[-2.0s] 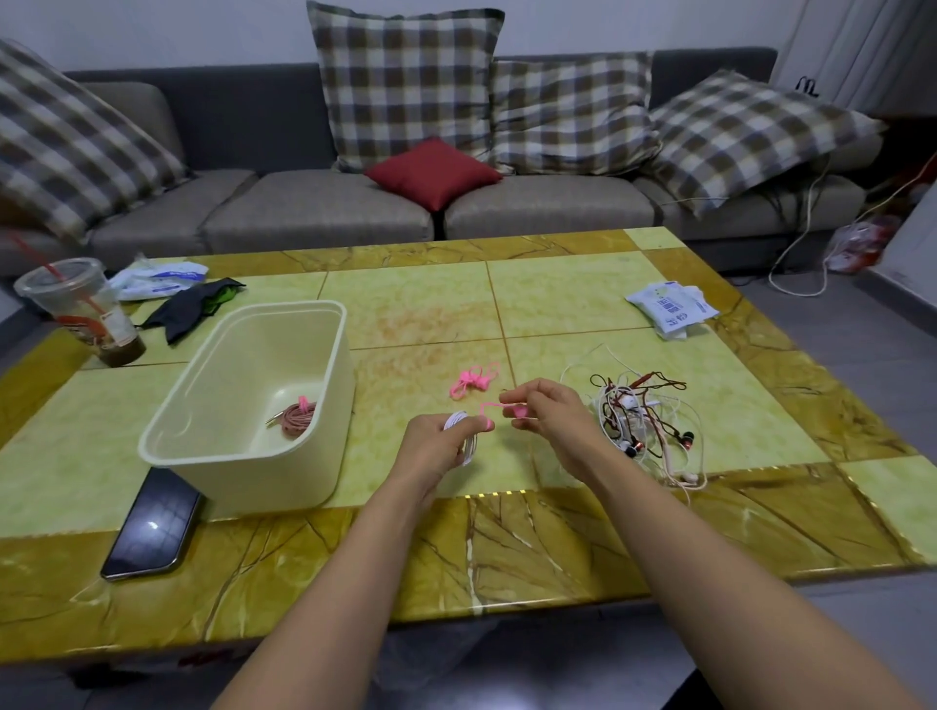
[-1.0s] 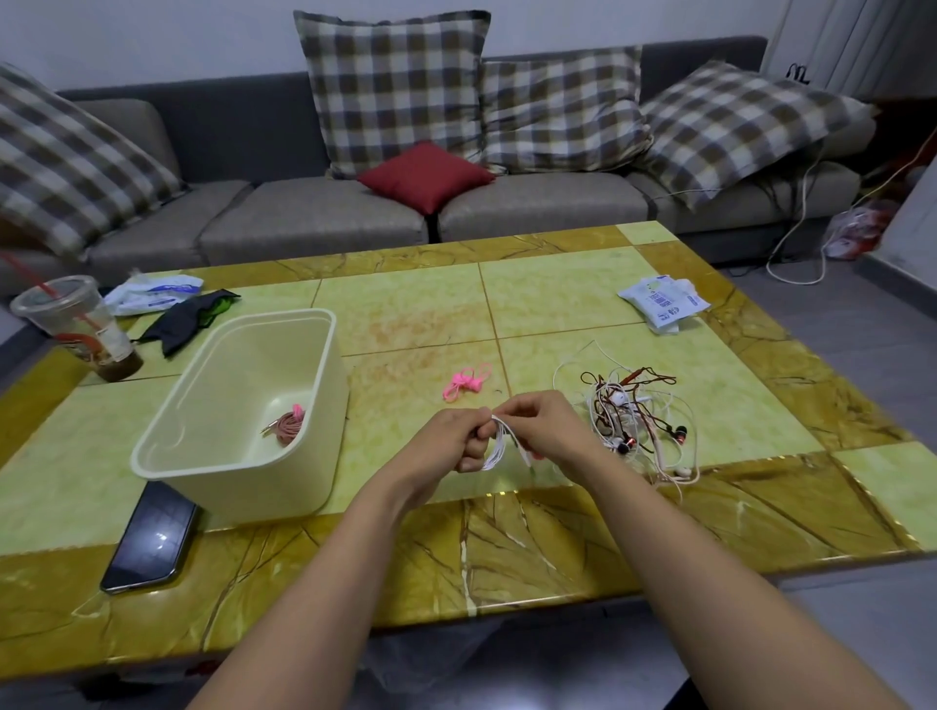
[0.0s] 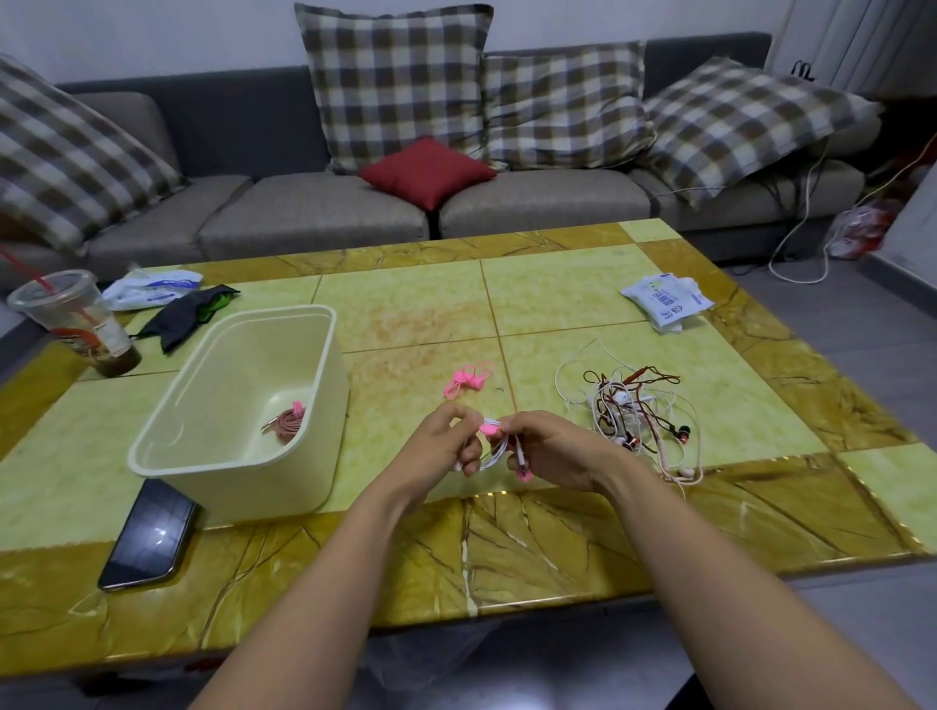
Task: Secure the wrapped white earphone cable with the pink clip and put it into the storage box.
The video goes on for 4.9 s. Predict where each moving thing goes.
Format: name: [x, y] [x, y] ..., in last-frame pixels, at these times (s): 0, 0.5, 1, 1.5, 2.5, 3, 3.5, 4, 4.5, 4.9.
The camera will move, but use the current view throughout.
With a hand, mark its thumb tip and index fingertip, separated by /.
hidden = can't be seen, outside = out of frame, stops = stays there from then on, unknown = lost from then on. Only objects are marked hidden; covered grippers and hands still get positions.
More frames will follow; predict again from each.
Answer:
coiled white earphone cable: [490, 447] [488, 440] [478, 453] [468, 462] [473, 438] [486, 429] [488, 443] [486, 448] stops
pink cable clip: [495, 435] [493, 427] [471, 421] [466, 428] [469, 401] [477, 396] [478, 406] [485, 409] stops
left hand: [481, 413]/[481, 431] [485, 428]/[489, 414] [480, 412]/[476, 424] [469, 424]/[470, 436] [471, 403]/[468, 408] [482, 395]/[480, 403] [482, 404]/[485, 411] [481, 411]/[481, 415] stops
right hand: [493, 428]/[491, 445] [491, 420]/[481, 437] [489, 429]/[472, 439] [494, 435]/[487, 431] [471, 429]/[487, 410] [480, 404]/[478, 402] [492, 395]/[486, 386] [489, 406]/[485, 402] [484, 409]/[485, 405] [485, 414]/[478, 403]

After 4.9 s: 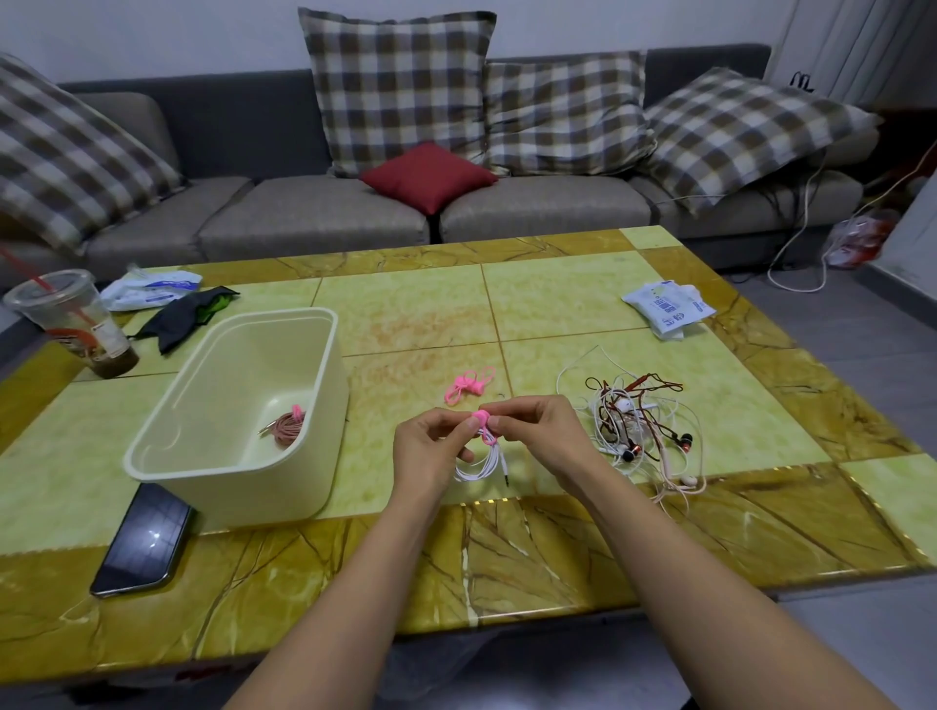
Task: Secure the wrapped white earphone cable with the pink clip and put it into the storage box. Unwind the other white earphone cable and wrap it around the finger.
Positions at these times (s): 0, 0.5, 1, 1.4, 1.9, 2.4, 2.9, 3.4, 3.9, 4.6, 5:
coiled white earphone cable: [480, 458] [477, 463] [472, 455] [344, 357] [315, 402] [291, 440] stops
pink cable clip: [482, 420] [479, 423] [474, 413] [335, 312] [313, 366] [295, 413] stops
pinkish-white earphone cable: [682, 471] [682, 471] [682, 471] [682, 471] [682, 471] [682, 471] [619, 481] [595, 476] [635, 472] [608, 478] [612, 408]
tangle of red and white earphones: [635, 420] [635, 420] [635, 420] [635, 420] [635, 420] [635, 420] [655, 422] [642, 419] [645, 432] [649, 422] [649, 438]
bunch of pink cable clips: [467, 386] [467, 386] [467, 386] [467, 386] [467, 386] [481, 384] [465, 364] stops
left hand: [480, 417]/[477, 420] [479, 419]/[469, 418] [469, 419]/[473, 427] [313, 304]/[328, 326] [320, 363]/[326, 348] [469, 404]/[475, 381] [500, 395]/[499, 390] [573, 459]/[571, 464] [572, 460]/[575, 466] [574, 416]/[599, 471] [613, 403]/[623, 390]
right hand: [487, 421]/[480, 409] [478, 423]/[475, 413] [472, 413]/[466, 407] [411, 375]/[394, 376] [370, 425]/[358, 421] [528, 438]/[520, 436] [568, 379]/[561, 386] [605, 479]/[591, 449] [672, 393]/[669, 388] [647, 513]/[649, 506] [618, 382]/[625, 386]

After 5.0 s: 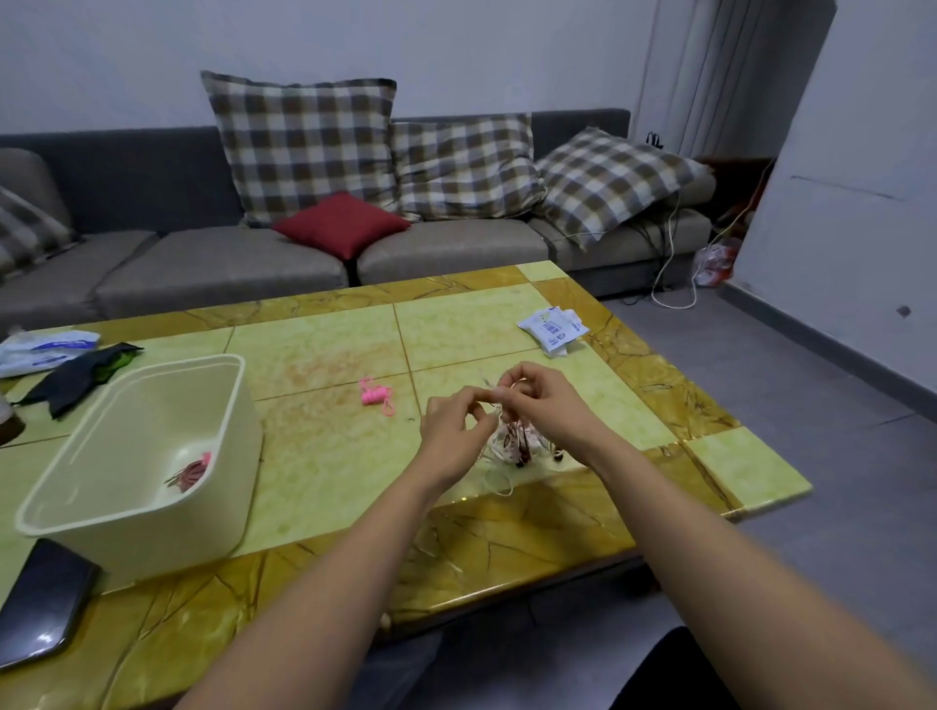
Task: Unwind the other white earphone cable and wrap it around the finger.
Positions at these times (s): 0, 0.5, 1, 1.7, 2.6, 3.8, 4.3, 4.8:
pinkish-white earphone cable: [499, 417] [466, 446] [419, 443] [414, 458] [379, 474] [398, 464] stops
tangle of red and white earphones: [523, 436] [522, 417] [496, 428] [500, 428] [496, 451] [472, 480] [476, 491] [470, 491]
left hand: [492, 411]/[500, 399] [430, 411]/[450, 419] [340, 419]/[359, 407] [354, 398]/[374, 378] [356, 406]/[359, 375] [391, 460]/[368, 419] [385, 463]/[392, 463] [391, 458]/[396, 468]
right hand: [492, 392]/[498, 395] [479, 468]/[478, 462] [462, 423]/[430, 419] [446, 437]/[432, 443] [381, 454]/[382, 435] [403, 432]/[390, 447] [418, 467]/[406, 463] [403, 461]/[411, 455]

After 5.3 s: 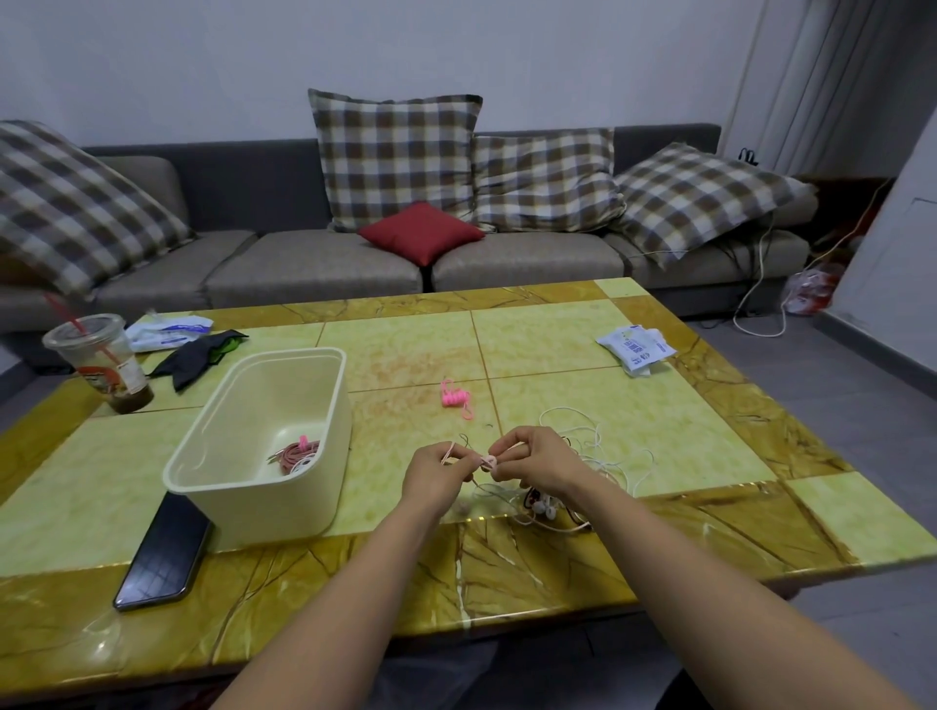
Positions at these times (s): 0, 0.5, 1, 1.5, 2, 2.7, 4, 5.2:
pinkish-white earphone cable: [488, 464] [486, 461] [494, 465] [477, 489] [474, 467] [450, 504] [455, 519] [476, 501]
tangle of red and white earphones: [552, 504] [552, 504] [552, 504] [552, 504] [560, 492] [559, 496] [608, 454] [603, 465]
left hand: [483, 453]/[485, 462] [484, 450]/[479, 464] [484, 451]/[486, 466] [445, 448]/[469, 463] [403, 419]/[410, 408] [414, 442]/[362, 450] [472, 433]/[478, 444] [464, 402]/[473, 408]
right hand: [494, 475]/[493, 460] [487, 458]/[489, 462] [504, 455]/[496, 474] [497, 473]/[495, 468] [531, 444]/[518, 452] [525, 471]/[481, 446] [504, 463]/[497, 431] [599, 411]/[578, 406]

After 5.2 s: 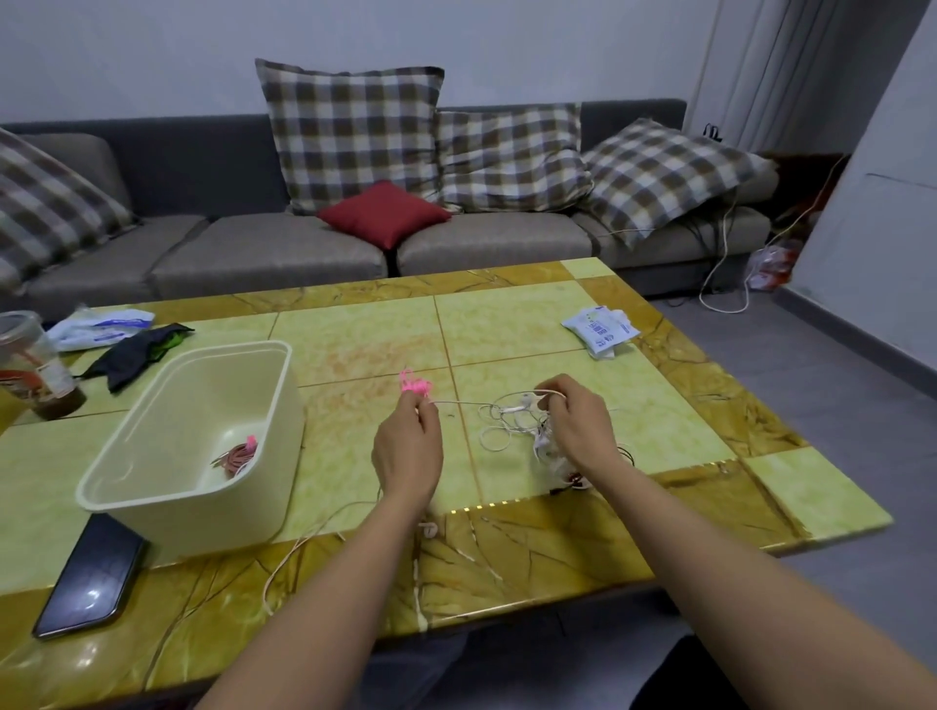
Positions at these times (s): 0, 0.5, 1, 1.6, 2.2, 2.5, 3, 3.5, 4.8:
pinkish-white earphone cable: [433, 498] [424, 504] [418, 503] [419, 504] [421, 510] [413, 507] [428, 525] [432, 518] [425, 524]
tangle of red and white earphones: [564, 454] [542, 477] [543, 478] [545, 463] [567, 464] [567, 471] [571, 468] [559, 483] [532, 490]
left hand: [417, 396]/[428, 401] [421, 416]/[432, 418] [414, 420]/[414, 428] [431, 423]/[434, 438] [440, 426]/[446, 437] [362, 413]/[373, 417] [444, 447]/[448, 421] [445, 451]/[463, 471] [449, 430]/[448, 446]
right hand: [559, 398]/[538, 394] [483, 411]/[477, 393] [484, 426]/[480, 444] [544, 376]/[525, 379] [453, 435]/[444, 437] [484, 424]/[487, 433] [478, 428]/[465, 435] [508, 428]/[488, 427] [485, 451]/[488, 468]

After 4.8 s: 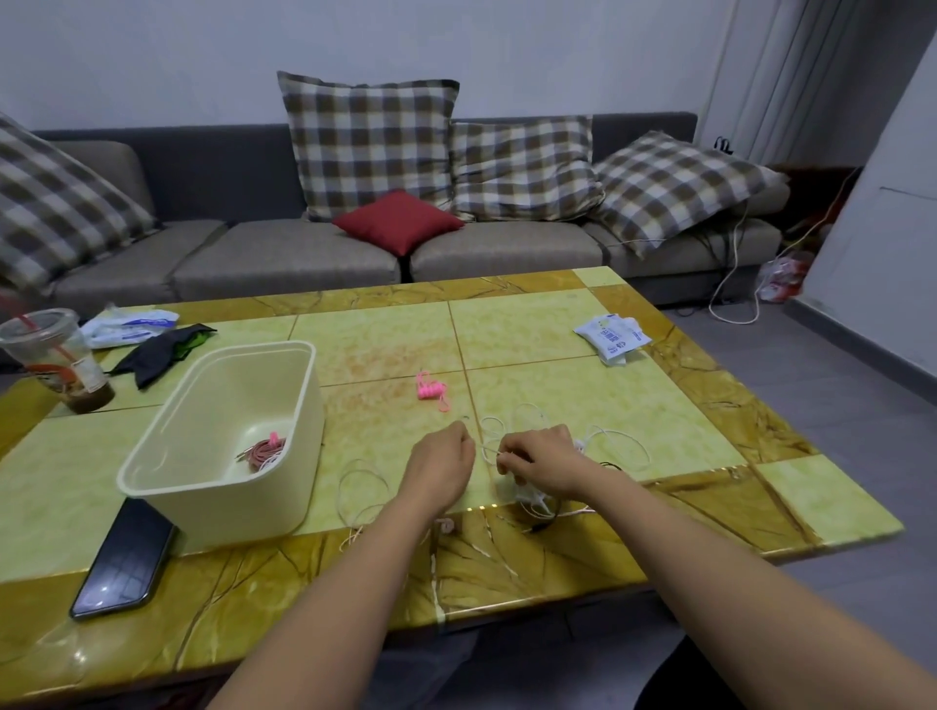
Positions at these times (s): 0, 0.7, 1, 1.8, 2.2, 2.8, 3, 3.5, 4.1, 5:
pinkish-white earphone cable: [442, 520] [442, 520] [447, 523] [442, 520] [438, 520] [432, 511] [431, 529] [442, 539] [448, 536] [454, 542]
tangle of red and white earphones: [546, 489] [596, 465] [579, 475] [576, 472] [559, 478] [587, 462] stops
left hand: [467, 429]/[465, 445] [461, 433]/[464, 400] [472, 440]/[470, 443] [482, 433]/[488, 437] [458, 430]/[475, 435] [422, 407]/[442, 392] [419, 453]/[428, 443] [420, 446]/[439, 450] [442, 472]/[460, 510] [450, 451]/[459, 480]
right hand: [501, 450]/[503, 467] [499, 428]/[495, 433] [521, 449]/[502, 451] [487, 441]/[488, 443] [550, 411]/[535, 414] [446, 441]/[445, 435] [452, 444]/[449, 463] [469, 438]/[466, 463] [473, 461]/[480, 481] [468, 457]/[469, 481]

